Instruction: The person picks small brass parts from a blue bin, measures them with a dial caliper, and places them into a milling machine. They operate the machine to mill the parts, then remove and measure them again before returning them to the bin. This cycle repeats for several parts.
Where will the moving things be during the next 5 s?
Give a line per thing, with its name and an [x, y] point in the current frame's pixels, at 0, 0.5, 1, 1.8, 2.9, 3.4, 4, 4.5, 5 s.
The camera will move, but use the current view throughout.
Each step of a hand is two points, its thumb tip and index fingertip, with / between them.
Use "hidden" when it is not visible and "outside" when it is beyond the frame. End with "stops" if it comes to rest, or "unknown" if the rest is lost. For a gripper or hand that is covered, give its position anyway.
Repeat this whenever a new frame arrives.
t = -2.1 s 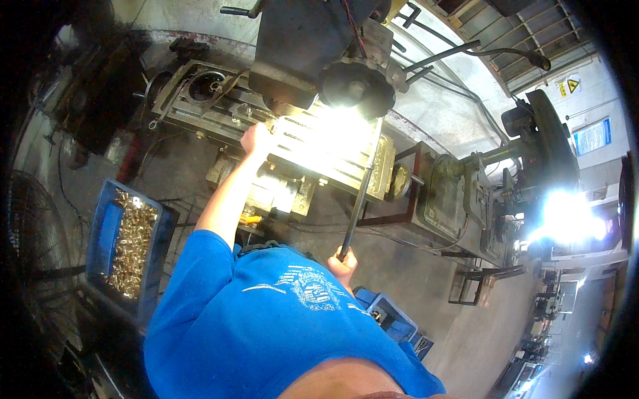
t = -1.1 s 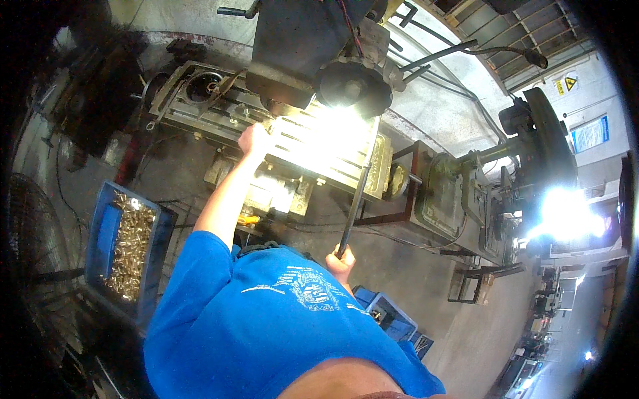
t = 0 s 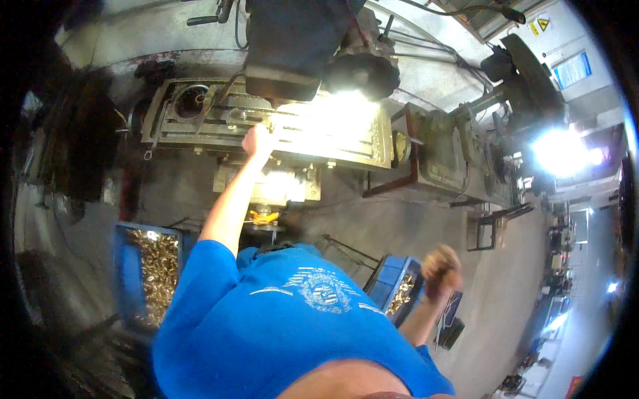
long black feed lever: [430, 143] [524, 111] stops
yellow-handled screwdriver: [260, 219] [260, 219] [260, 219] [260, 219] [260, 219] [262, 217] [274, 217] [312, 247] [295, 159]
small brass part: [270, 126] [277, 128] [277, 128] [276, 122] [342, 231] [393, 296] hidden hidden hidden
left hand: [281, 125]/[265, 135] [252, 161]/[248, 164] [230, 196]/[227, 196] [277, 129]/[270, 130] [328, 233]/[330, 225] [251, 212]/[248, 208] [267, 220]/[259, 215] [304, 251]/[305, 242] [264, 214]/[268, 209]
right hand: [457, 266]/[438, 247] [275, 231]/[280, 229] [270, 243]/[283, 228] [272, 241]/[279, 229] [333, 248]/[330, 228] [389, 298]/[390, 299] [357, 253]/[356, 240] [320, 257]/[318, 247] [308, 175]/[311, 170]

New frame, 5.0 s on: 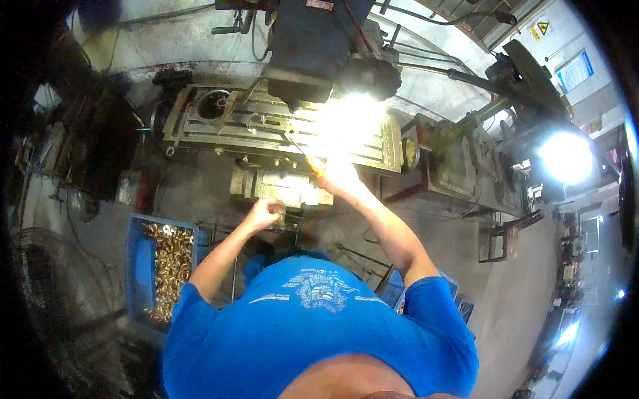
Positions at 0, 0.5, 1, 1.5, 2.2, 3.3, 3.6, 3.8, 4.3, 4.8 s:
yellow-handled screwdriver: [310, 160] [310, 162] [310, 209] [273, 215] stops
small brass part: hidden hidden hidden hidden hidden [311, 194] [289, 143] [287, 131] [288, 127] [286, 132]
left hand: [279, 214]/[283, 209] [267, 209]/[271, 204] [249, 199]/[251, 197] [186, 261]/[185, 261] [176, 248]/[174, 249] [308, 196]/[310, 189] [293, 149]/[290, 148] [290, 135]/[286, 135] [295, 129]/[288, 131] [295, 135]/[281, 143]
right hand: [322, 175]/[324, 171] [320, 175]/[321, 172] [310, 220]/[304, 217] [283, 224]/[275, 213] [285, 282]/[222, 275] [319, 209]/[312, 183] [348, 225]/[342, 205] [357, 245]/[353, 230] [361, 248]/[358, 234] [472, 214]/[483, 186]

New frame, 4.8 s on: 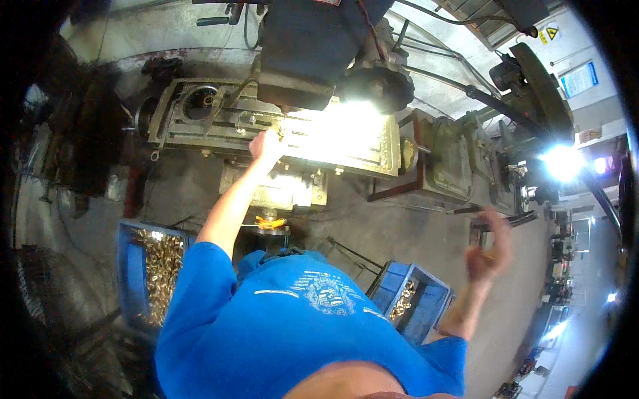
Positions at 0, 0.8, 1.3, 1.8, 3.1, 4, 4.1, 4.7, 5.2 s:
long black feed lever: [511, 113] [440, 201] [413, 185] [399, 185] [383, 180] [383, 177] [382, 176] stops
right hand: [473, 242]/[488, 213] [437, 295]/[437, 276] [400, 277]/[401, 262] [384, 266]/[387, 259] [369, 251]/[373, 250] [369, 246]/[373, 244] [368, 245]/[373, 244] stops

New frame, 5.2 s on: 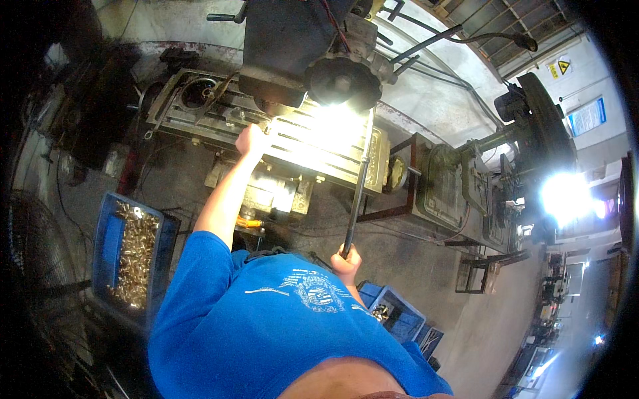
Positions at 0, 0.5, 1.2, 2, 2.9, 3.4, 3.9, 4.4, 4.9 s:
long black feed lever: [359, 185] [359, 185] [359, 183] [358, 183] [358, 182] [357, 182] [356, 181] [354, 182] [419, 167]
right hand: [337, 253]/[341, 255] [336, 253]/[341, 254] [336, 252]/[340, 253] [336, 252]/[340, 254] [336, 251]/[340, 253] [334, 250]/[340, 252] [334, 249]/[339, 250] [332, 243]/[337, 245] [443, 342]/[438, 309]

